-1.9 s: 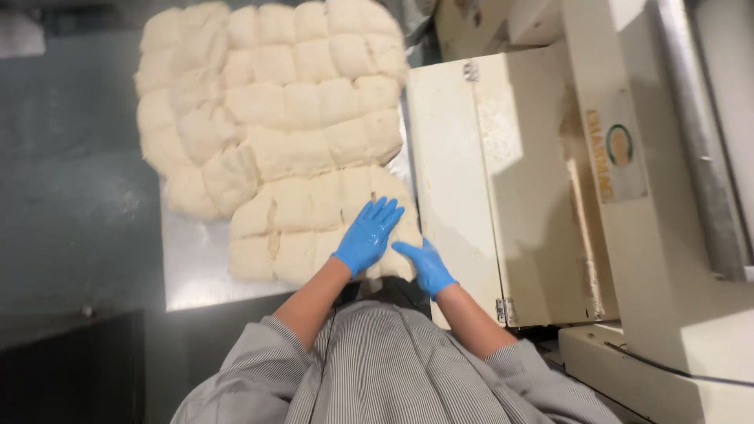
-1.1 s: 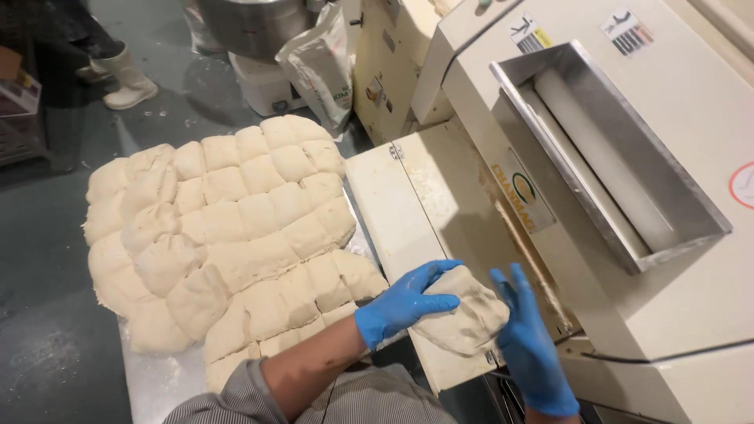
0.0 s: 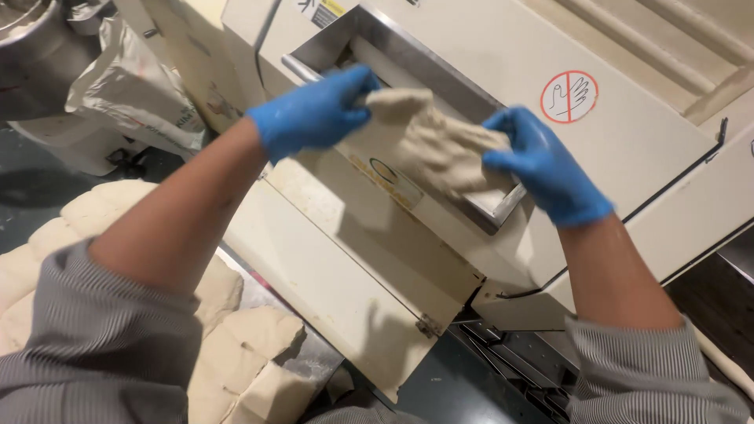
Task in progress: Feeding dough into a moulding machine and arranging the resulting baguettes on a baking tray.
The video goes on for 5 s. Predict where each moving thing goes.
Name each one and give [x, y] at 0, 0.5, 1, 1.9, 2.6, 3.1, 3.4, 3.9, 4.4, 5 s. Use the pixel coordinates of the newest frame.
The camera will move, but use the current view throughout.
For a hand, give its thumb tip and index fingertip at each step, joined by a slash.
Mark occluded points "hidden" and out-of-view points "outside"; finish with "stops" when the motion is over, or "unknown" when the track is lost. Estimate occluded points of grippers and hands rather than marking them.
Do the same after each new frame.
dough piece: [438, 141] [408, 124] hidden hidden hidden hidden hidden hidden hidden hidden
dough piece: [269, 332] [269, 332] [253, 324] [337, 349] [369, 325] [429, 150] [430, 96] [364, 139] hidden hidden
dough piece: [273, 395] [273, 395] [273, 395] [273, 395] [273, 395] [273, 395] [273, 395] [273, 395] [268, 397] [314, 356]
left hand: [367, 115]/[366, 99] [340, 127]/[332, 127] [270, 368]/[234, 346] [292, 368]/[257, 337] [373, 299]/[349, 266] [373, 107]/[372, 95] [381, 58]/[381, 44] [209, 194]/[221, 212] outside/[237, 400] [273, 412]/[232, 387]
right hand: [487, 157]/[488, 130] [421, 178]/[425, 169] [255, 330]/[258, 291] [342, 336]/[326, 308] [388, 342]/[383, 306] [493, 170]/[477, 161] [469, 119]/[477, 105] [374, 278]/[373, 272] [258, 375]/[263, 384] [318, 332]/[311, 324]

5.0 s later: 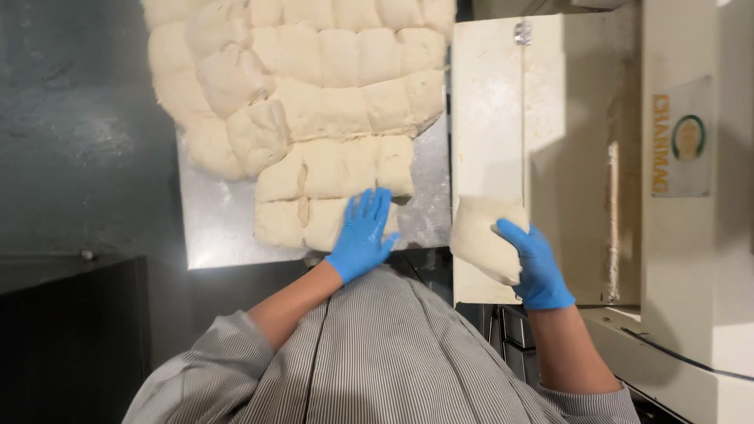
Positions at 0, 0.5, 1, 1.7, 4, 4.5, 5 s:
dough piece: [487, 239] [482, 195] [454, 184] [632, 242] outside hidden hidden
raw baguette: hidden hidden hidden hidden [715, 124] [529, 91] [611, 339]
left hand: [398, 240]/[390, 197] [466, 202]/[460, 162] [396, 94]/[395, 96] [710, 161]/[709, 144] unknown
right hand: [500, 225]/[488, 212] [505, 203]/[501, 174] [524, 218]/[526, 200] [652, 337]/[649, 321] outside [481, 166]/[493, 160] [537, 305]/[526, 279]

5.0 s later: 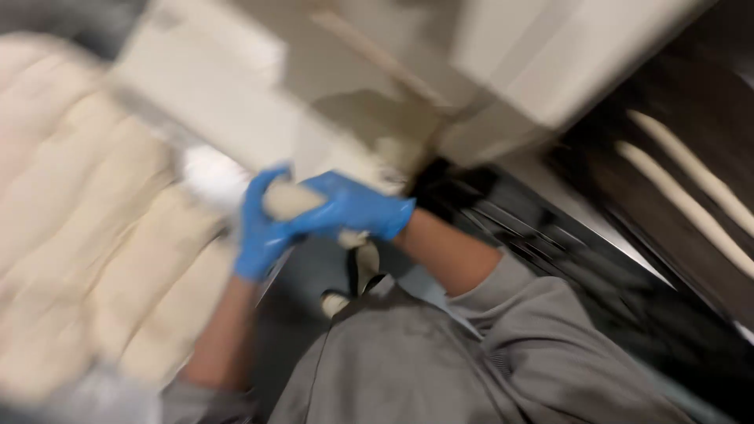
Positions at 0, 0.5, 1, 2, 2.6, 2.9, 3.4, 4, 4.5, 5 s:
raw baguette: [295, 203] [664, 262] [691, 243] [683, 257] stops
raw baguette: hidden hidden hidden [326, 81] [362, 122] [508, 235] [749, 226] [713, 178] [702, 163] [702, 163]
left hand: [307, 213]/[277, 176] [494, 254]/[484, 245] [624, 206]/[623, 199] [314, 103]/[299, 123] [379, 115]/[371, 119] [508, 245]/[493, 237] [687, 202]/[661, 204] [650, 130]/[652, 125] [642, 182]/[637, 163] [480, 246]/[465, 230]
right hand: [300, 217]/[289, 204] outside [734, 305]/[744, 292] [488, 203]/[499, 204] [415, 188]/[421, 166] [543, 226]/[515, 208] outside outside outside [565, 224]/[558, 218]

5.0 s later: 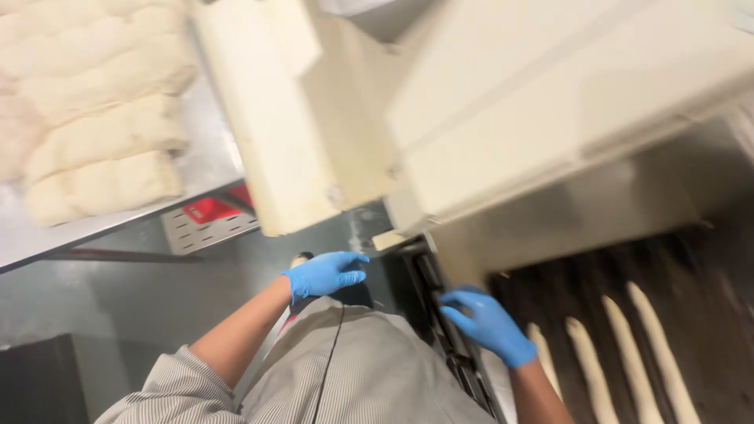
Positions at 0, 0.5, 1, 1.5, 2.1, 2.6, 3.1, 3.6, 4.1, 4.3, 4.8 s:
dough piece: [153, 177] [153, 177] [140, 177] [149, 139] [112, 69] outside outside hidden hidden hidden hidden
dough piece: [97, 188] [97, 188] [97, 188] [97, 188] [97, 188] [97, 188] [97, 188] [97, 188] [95, 195] [81, 183] [17, 69]
left hand: [362, 277]/[365, 260] [152, 176]/[152, 168] [104, 164]/[93, 153] [101, 159]/[73, 138] [56, 25]/[85, 14] outside outside [11, 120]/[17, 119] [62, 185]/[54, 165] [65, 186]/[59, 167] [13, 91]/[6, 66]
right hand: [447, 309]/[448, 302] [191, 164]/[200, 165] [146, 174]/[152, 166] [138, 124]/[158, 120] [148, 94]/[177, 75] outside outside [123, 166]/[136, 166] [79, 184]/[98, 176] [67, 170]/[85, 168] [37, 95]/[63, 71]

